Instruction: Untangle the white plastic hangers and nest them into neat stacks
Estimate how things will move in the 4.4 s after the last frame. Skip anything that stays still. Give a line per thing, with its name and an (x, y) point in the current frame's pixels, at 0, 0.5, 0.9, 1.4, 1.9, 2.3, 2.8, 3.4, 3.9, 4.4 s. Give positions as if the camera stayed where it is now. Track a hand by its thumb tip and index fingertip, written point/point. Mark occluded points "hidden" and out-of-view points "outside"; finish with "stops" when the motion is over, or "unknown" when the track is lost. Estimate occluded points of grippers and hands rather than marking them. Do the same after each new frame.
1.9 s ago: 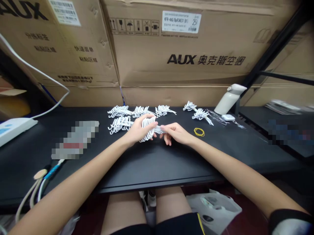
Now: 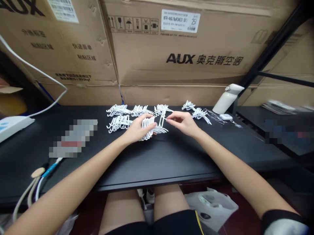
bunch of white plastic hangers: (149, 128) (150, 128) (150, 128) (150, 128) (150, 128) (148, 126) (139, 118) (139, 118) (145, 124) (148, 128)
single white plastic hanger: (162, 119) (157, 129) (157, 129) (158, 129) (157, 129) (150, 128) (143, 128) (146, 127) (166, 118) (172, 128)
left hand: (157, 124)/(156, 119) (158, 124)/(156, 119) (158, 124)/(156, 120) (159, 126)/(157, 119) (159, 125)/(157, 117) (158, 122)/(156, 116) (139, 106)/(140, 108) (140, 107)/(141, 110) (154, 120)/(151, 115) (158, 126)/(156, 121)
right hand: (167, 121)/(167, 122) (161, 129)/(162, 130) (162, 127)/(162, 129) (161, 127)/(162, 129) (160, 127)/(163, 130) (163, 122)/(163, 128) (151, 148)/(145, 133) (155, 139)/(150, 130) (169, 125)/(169, 124) (171, 124)/(170, 126)

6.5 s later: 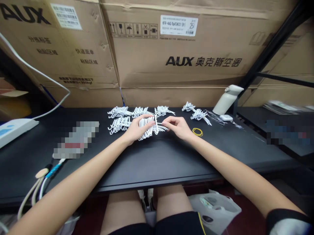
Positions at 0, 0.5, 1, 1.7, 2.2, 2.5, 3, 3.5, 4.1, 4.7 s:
bunch of white plastic hangers: hidden (148, 127) (149, 128) (152, 132) (151, 131) (152, 132) (152, 132) (156, 126) (153, 131) (153, 131)
right hand: (163, 124)/(162, 126) (162, 123)/(163, 128) (162, 126)/(163, 130) (159, 136)/(161, 140) (158, 135)/(159, 136) (157, 136)/(160, 137) (158, 135)/(159, 136) (161, 130)/(161, 132) (159, 134)/(160, 137) (159, 135)/(160, 136)

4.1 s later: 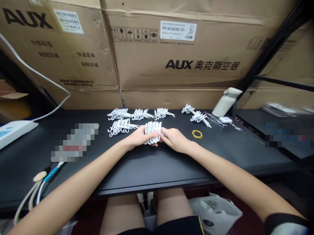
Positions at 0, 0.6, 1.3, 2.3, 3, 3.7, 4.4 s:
bunch of white plastic hangers: (153, 133) (153, 133) (144, 125) (144, 125) (146, 126) (154, 130) (147, 125)
yellow rubber band: hidden hidden (197, 133) (198, 131) (175, 124) (161, 123) (155, 133)
left hand: (161, 134)/(161, 135) (162, 137)/(160, 137) (152, 119)/(152, 119) (152, 120)/(153, 121) (154, 122)/(156, 120) (162, 128)/(162, 133) (152, 119)/(155, 124)
right hand: (159, 136)/(160, 138) (159, 137)/(160, 137) (198, 130)/(197, 129) (200, 129)/(202, 129) (177, 123)/(179, 124) (160, 136)/(163, 131) (155, 137)/(156, 139)

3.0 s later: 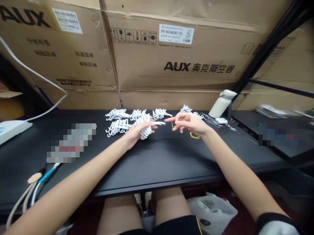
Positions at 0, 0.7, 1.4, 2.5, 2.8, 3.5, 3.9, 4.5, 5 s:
bunch of white plastic hangers: (145, 127) (152, 130) (146, 125) (145, 127) (145, 127) (153, 135) (153, 135) (158, 141) (156, 138)
yellow rubber band: (173, 125) (160, 124) (154, 134) (149, 137) (152, 132) (165, 131) (164, 125) (169, 127) (167, 130)
left hand: (153, 123)/(155, 121) (160, 128)/(161, 133) (151, 119)/(154, 124) (147, 118)/(148, 125) (151, 119)/(151, 128) (158, 132)/(161, 137) (161, 134)/(163, 133) (166, 146)/(170, 140) (165, 145)/(165, 139)
right hand: (175, 124)/(177, 125) (158, 136)/(161, 132) (153, 137)/(154, 139) (151, 148)/(151, 150) (158, 135)/(153, 135) (169, 120)/(164, 123) (170, 119)/(166, 112) (168, 123)/(168, 115) (166, 130)/(163, 118)

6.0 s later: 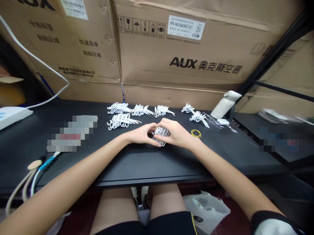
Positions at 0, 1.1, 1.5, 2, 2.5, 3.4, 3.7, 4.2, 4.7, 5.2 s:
bunch of white plastic hangers: (161, 135) (160, 128) (158, 127) (158, 129) (158, 128) (161, 124) (159, 124) (158, 125) stops
yellow rubber band: (153, 134) hidden hidden hidden hidden hidden hidden hidden (158, 121) (159, 122)
left hand: (161, 146)/(165, 133) (161, 131)/(165, 124) (159, 130)/(163, 123) (160, 134)/(163, 127) (159, 132)/(162, 124) (155, 130)/(156, 127) (158, 129)/(157, 126) (156, 123)/(156, 125) (157, 125)/(156, 126) (159, 128)/(159, 129)
right hand: (156, 137)/(155, 130) (169, 125)/(170, 121) (166, 128)/(165, 129) (165, 130)/(165, 131) (168, 125)/(166, 127) (164, 126)/(163, 119) (162, 129)/(162, 121) (161, 130)/(161, 122) (161, 130)/(161, 123) (162, 125)/(161, 123)

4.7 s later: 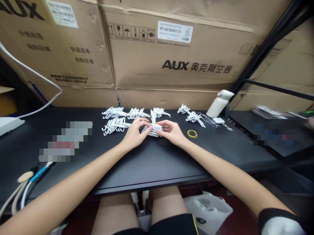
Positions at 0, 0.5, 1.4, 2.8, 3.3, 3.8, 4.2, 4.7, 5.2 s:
bunch of white plastic hangers: (154, 129) (154, 130) (155, 129) (157, 124) (185, 110) (183, 116) stops
left hand: (152, 128)/(151, 130) (154, 131)/(154, 132) (154, 128)/(153, 128) (154, 128)/(154, 122) (151, 123)/(151, 123) (150, 123)/(150, 124) (150, 123)/(150, 124) (151, 124)/(150, 124) (144, 123)/(144, 122)
right hand: (156, 133)/(156, 126) (157, 128)/(156, 126) (160, 123)/(158, 123) (158, 125)/(156, 123) (189, 109)/(186, 110) (183, 113)/(182, 113) (185, 114)/(183, 113) (187, 115)/(180, 115) (174, 121)/(172, 118)

